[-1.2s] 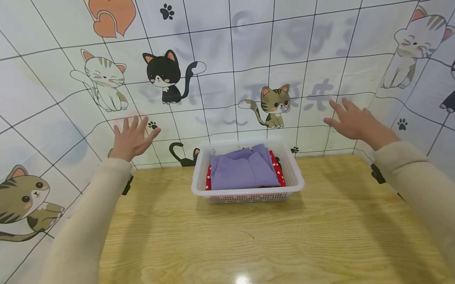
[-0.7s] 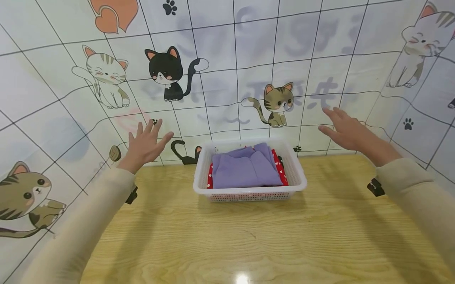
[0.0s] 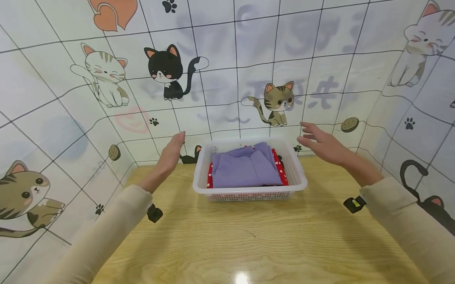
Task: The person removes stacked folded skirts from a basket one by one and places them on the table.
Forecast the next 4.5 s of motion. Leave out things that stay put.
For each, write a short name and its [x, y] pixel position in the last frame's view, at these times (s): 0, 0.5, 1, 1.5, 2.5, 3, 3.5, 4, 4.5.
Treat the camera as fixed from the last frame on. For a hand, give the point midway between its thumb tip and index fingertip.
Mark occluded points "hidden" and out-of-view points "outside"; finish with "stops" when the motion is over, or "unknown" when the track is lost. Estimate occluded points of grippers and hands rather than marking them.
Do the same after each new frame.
left hand: [185, 132] [207, 144] [214, 150] [217, 156] [223, 161] [231, 164] [235, 170] stops
right hand: [302, 130] [284, 143] [276, 151] [277, 154] [269, 156] [263, 166] [261, 172] stops

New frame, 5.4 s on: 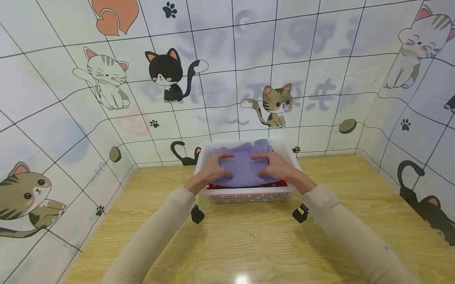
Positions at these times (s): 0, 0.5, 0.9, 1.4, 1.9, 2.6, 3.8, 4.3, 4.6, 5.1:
folded purple skirt: [244, 165] [244, 157] [243, 158] [227, 162] [193, 174] [159, 191] [167, 186] stops
left hand: [236, 167] [236, 161] [235, 162] [217, 168] [181, 181] [148, 201] [157, 190] [157, 190] [155, 178] [181, 162]
right hand: [258, 167] [260, 160] [261, 160] [245, 168] [210, 179] [175, 197] [186, 199] [185, 199] [182, 205] [204, 182]

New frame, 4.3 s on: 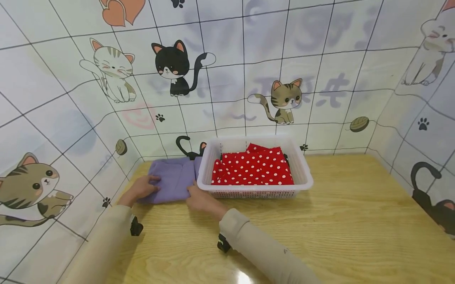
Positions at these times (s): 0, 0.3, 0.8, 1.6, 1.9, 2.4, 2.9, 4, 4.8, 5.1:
left hand: [162, 184] [160, 173] [187, 158] [232, 165] [235, 165] [235, 169] [237, 167] [235, 162] [228, 157] [227, 157]
right hand: [190, 195] [187, 201] [209, 178] [281, 155] [280, 161] [276, 162] [273, 163] [271, 160] [273, 154] [276, 154]

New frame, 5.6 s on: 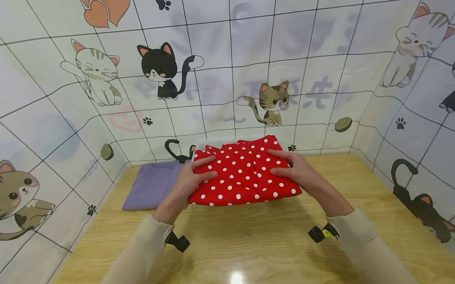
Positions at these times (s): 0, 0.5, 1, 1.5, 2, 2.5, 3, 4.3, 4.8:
folded red polka-dot skirt: [243, 174] [247, 188] [249, 201] [249, 204] [248, 208] [250, 216] [250, 221] [251, 241] [248, 249]
left hand: [218, 164] [218, 176] [219, 190] [219, 193] [218, 194] [221, 200] [221, 205] [221, 230] [222, 238]
right hand: [272, 161] [280, 170] [283, 184] [287, 187] [286, 191] [287, 195] [286, 198] [293, 233] [289, 240]

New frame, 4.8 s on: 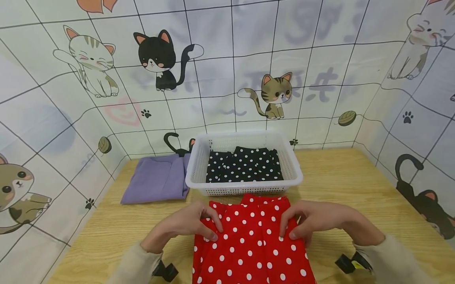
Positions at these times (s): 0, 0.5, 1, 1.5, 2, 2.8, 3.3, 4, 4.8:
left hand: [222, 235] [221, 230] [220, 229] [220, 233] [217, 234] [195, 207] [196, 184] [213, 154] [224, 158]
right hand: [290, 236] [286, 231] [285, 230] [288, 233] [289, 235] [301, 208] [303, 178] [280, 146] [270, 154]

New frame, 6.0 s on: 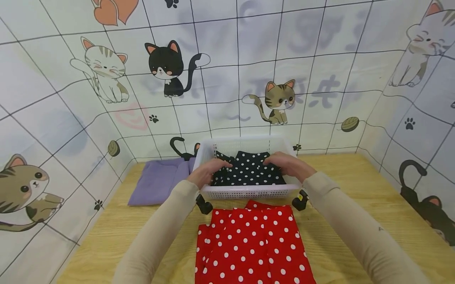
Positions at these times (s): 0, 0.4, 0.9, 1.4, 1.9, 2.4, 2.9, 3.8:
folded black polka-dot skirt: [247, 170] [248, 172] [249, 172] [250, 163] [263, 150] [286, 151] [310, 157] [338, 154]
left hand: [230, 165] [234, 168] [233, 167] [232, 161] [239, 150] [260, 149] [282, 153] [307, 154]
right hand: [269, 162] [268, 164] [265, 162] [268, 153] [283, 141] [312, 143] [344, 155] [379, 151]

